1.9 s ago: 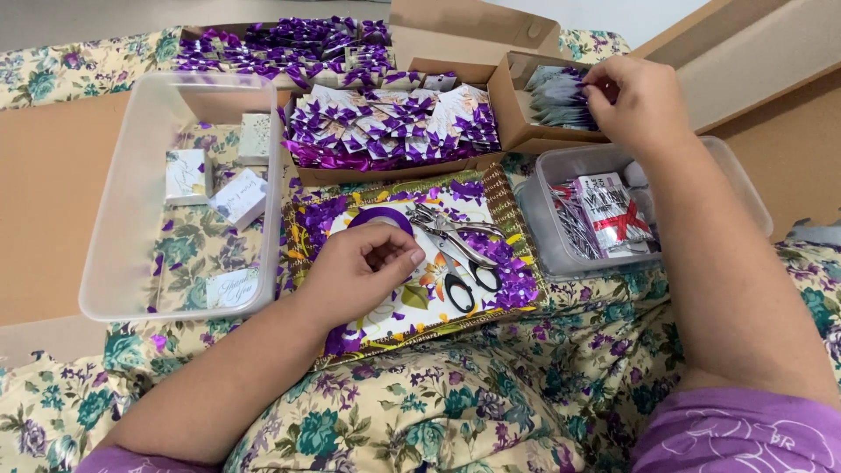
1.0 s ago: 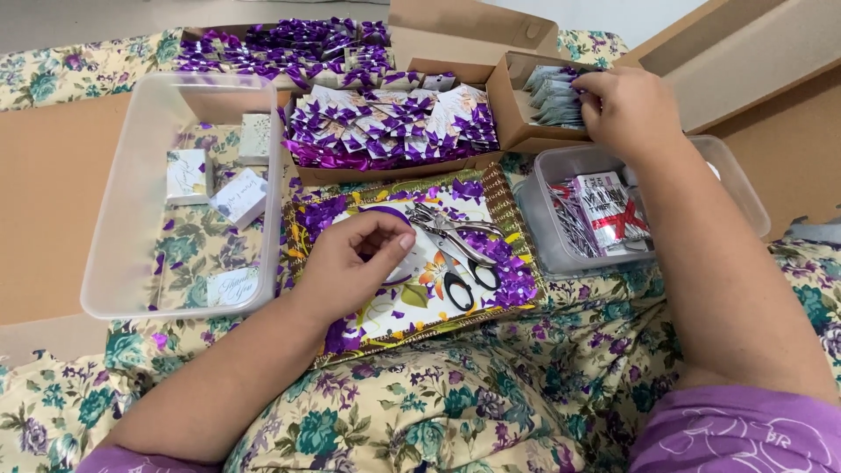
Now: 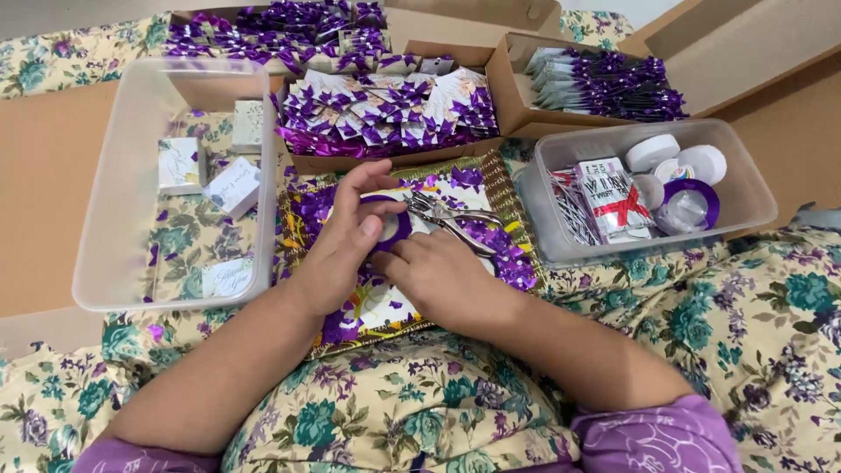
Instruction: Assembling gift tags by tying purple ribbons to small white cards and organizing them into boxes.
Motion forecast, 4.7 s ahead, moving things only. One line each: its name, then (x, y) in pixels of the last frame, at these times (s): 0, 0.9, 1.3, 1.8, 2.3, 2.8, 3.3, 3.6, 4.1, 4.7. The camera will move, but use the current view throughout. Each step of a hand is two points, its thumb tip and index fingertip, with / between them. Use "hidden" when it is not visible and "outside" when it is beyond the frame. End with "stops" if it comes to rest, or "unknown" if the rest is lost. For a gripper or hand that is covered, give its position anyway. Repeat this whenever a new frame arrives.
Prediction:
purple ribbon strip: (404, 258) (436, 234) (435, 233) (428, 243) (431, 239) (432, 239) (432, 239) (433, 240) stops
left hand: (375, 213)/(388, 160) (409, 247)/(418, 235) (414, 254)/(419, 239) (392, 227)/(417, 206) (413, 256)/(414, 207) (410, 254)/(417, 207) (412, 257)/(416, 208) (416, 255)/(422, 221) (415, 258)/(421, 222) (413, 251)/(425, 217)
right hand: (395, 273)/(380, 262) (441, 256)/(445, 238) (426, 252)/(436, 238) (446, 227)/(445, 219) (443, 230)/(445, 211) (446, 229)/(449, 217) (449, 232)/(450, 223) (454, 225)/(451, 224) (450, 231)/(450, 222) (448, 231)/(450, 230)

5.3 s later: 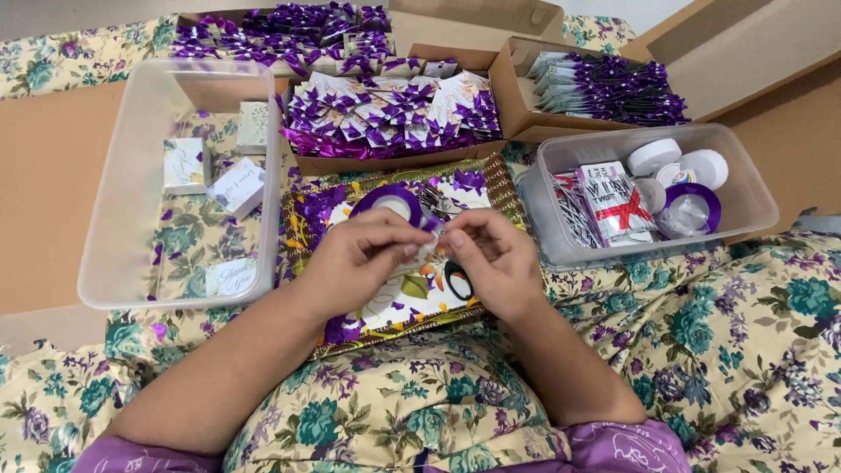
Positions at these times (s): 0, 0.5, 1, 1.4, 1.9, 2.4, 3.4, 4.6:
black-handled scissors: (453, 268) (455, 247) (471, 257) (460, 259) (454, 276) (455, 284) (455, 248) (445, 243)
purple ribbon strip: (432, 230) (396, 197) (392, 192) (396, 199) (411, 249) (424, 260) (426, 195) (425, 238)
left hand: (412, 247)/(430, 240) (388, 233)/(405, 198) (388, 228)/(399, 191) (390, 236)/(403, 199) (407, 268)/(426, 244) (406, 282)/(430, 259) (417, 281)/(438, 201) (406, 244)/(405, 229)
right hand: (447, 234)/(443, 227) (472, 280)/(474, 249) (498, 290)/(483, 249) (474, 310)/(460, 250) (478, 327)/(450, 269) (479, 340)/(449, 279) (463, 272)/(464, 260) (449, 253)/(449, 228)

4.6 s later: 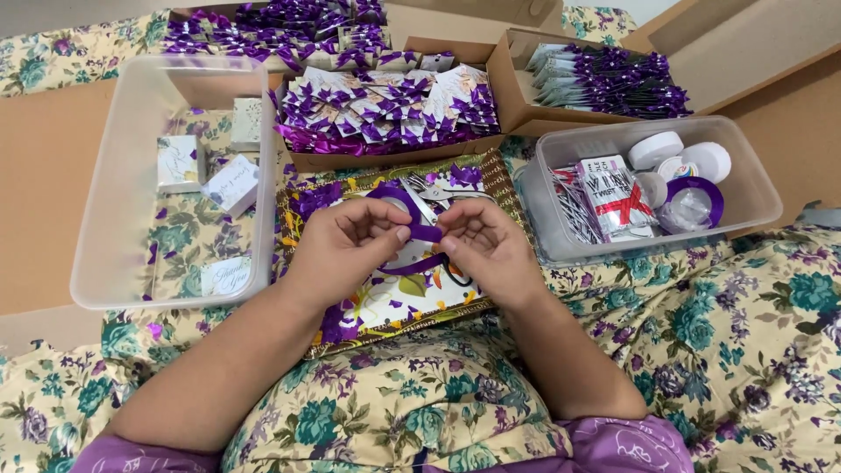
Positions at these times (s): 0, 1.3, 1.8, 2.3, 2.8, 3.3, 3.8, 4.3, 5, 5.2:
black-handled scissors: (440, 234) (440, 234) (440, 234) (449, 236) (442, 252) (442, 256) (448, 258) (453, 252) (443, 233) (443, 233)
purple ribbon strip: (423, 233) (425, 247) (410, 230) (408, 226) (403, 234) hidden hidden hidden (427, 250) (425, 261)
left hand: (404, 238)/(403, 223) (411, 251)/(416, 244) (404, 233)/(407, 228) (404, 229)/(407, 224) (403, 245)/(408, 236) (404, 253)/(409, 246) (399, 256)/(406, 248) (405, 251)/(411, 243) (414, 267)/(416, 254) (419, 274)/(421, 263)
right hand: (447, 247)/(448, 222) (448, 240)/(453, 227) (466, 227)/(466, 214) (469, 266)/(465, 230) (443, 301)/(445, 239) (445, 298)/(445, 241) (462, 286)/(456, 247) (456, 281)/(456, 257) (464, 249)/(449, 236) (435, 264)/(430, 259)

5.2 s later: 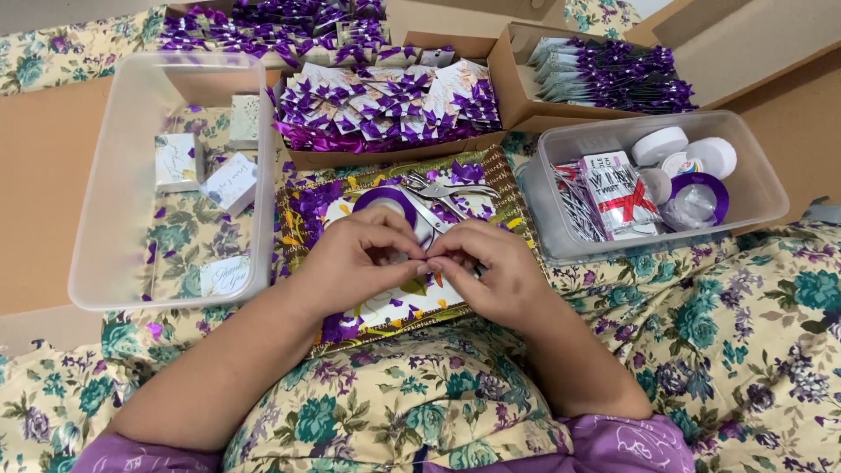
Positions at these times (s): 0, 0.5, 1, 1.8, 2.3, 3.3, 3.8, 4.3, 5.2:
purple ribbon strip: (426, 259) (443, 248) (435, 264) (430, 256) (421, 240) (420, 242) (415, 240) (420, 242) (416, 236)
left hand: (419, 271)/(421, 260) (416, 269)/(427, 261) (414, 279)/(419, 270) (411, 270)/(415, 258) (414, 259)/(413, 243) (409, 258)/(414, 229) (410, 254)/(413, 226) (406, 252)/(411, 233) (404, 245)/(406, 230)
right hand: (435, 262)/(430, 256) (458, 242)/(445, 228) (451, 250)/(444, 246) (438, 268)/(438, 257) (425, 247)/(433, 242) (431, 254)/(424, 250) (423, 252)/(428, 242) (428, 246)/(431, 238) (583, 204)/(576, 178)

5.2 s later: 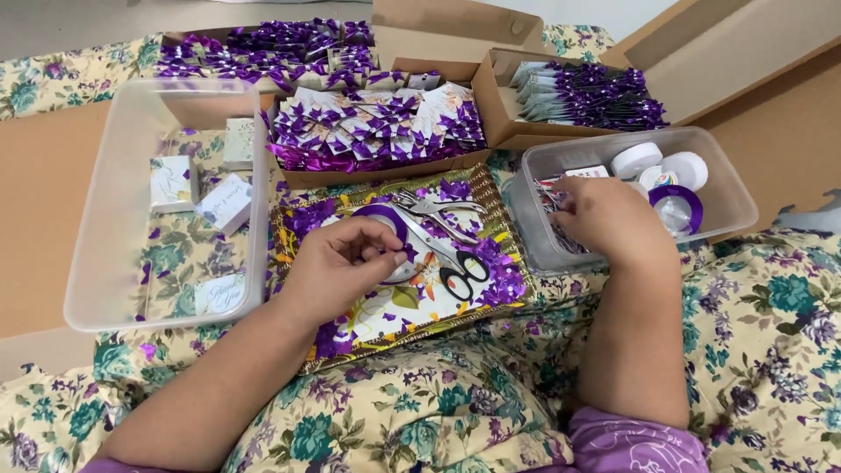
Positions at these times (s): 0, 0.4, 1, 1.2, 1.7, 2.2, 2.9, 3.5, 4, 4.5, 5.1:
silver twist tie: hidden hidden (568, 189) (569, 189) (571, 198) (448, 232) (408, 266) (410, 272) (410, 265) (408, 272) (404, 275)
right hand: (564, 218)/(557, 194) (560, 225)/(555, 216) (579, 203)/(578, 194) (581, 204)/(582, 194) (586, 211)/(589, 179) (466, 245)/(461, 239) (413, 270)/(404, 225) (418, 258)/(413, 248) (418, 247)/(412, 223) (418, 253)/(411, 240) (419, 257)/(403, 255)

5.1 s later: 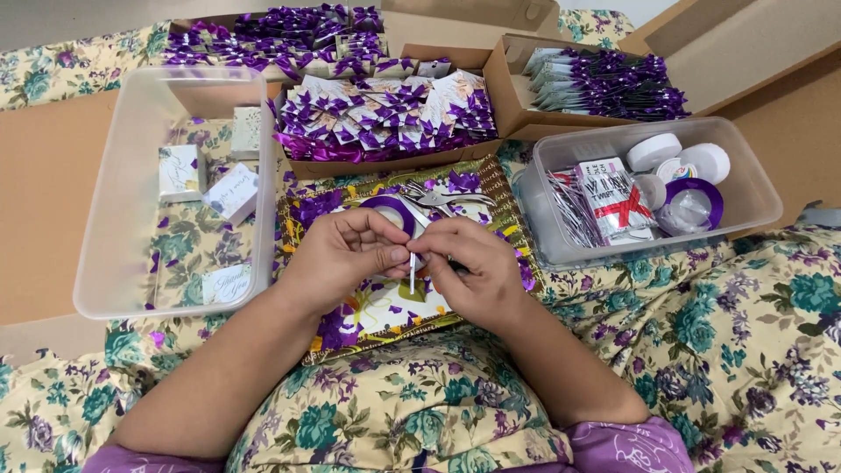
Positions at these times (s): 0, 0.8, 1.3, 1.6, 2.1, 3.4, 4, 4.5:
left hand: (405, 255)/(404, 241) (398, 245)/(389, 218) stops
right hand: (428, 249)/(411, 248) (410, 271)/(404, 271) (410, 284)/(405, 284) (410, 284)/(406, 285) (411, 277)/(406, 284) (407, 276)/(403, 287) (414, 269)/(411, 287) (406, 277)/(404, 291)

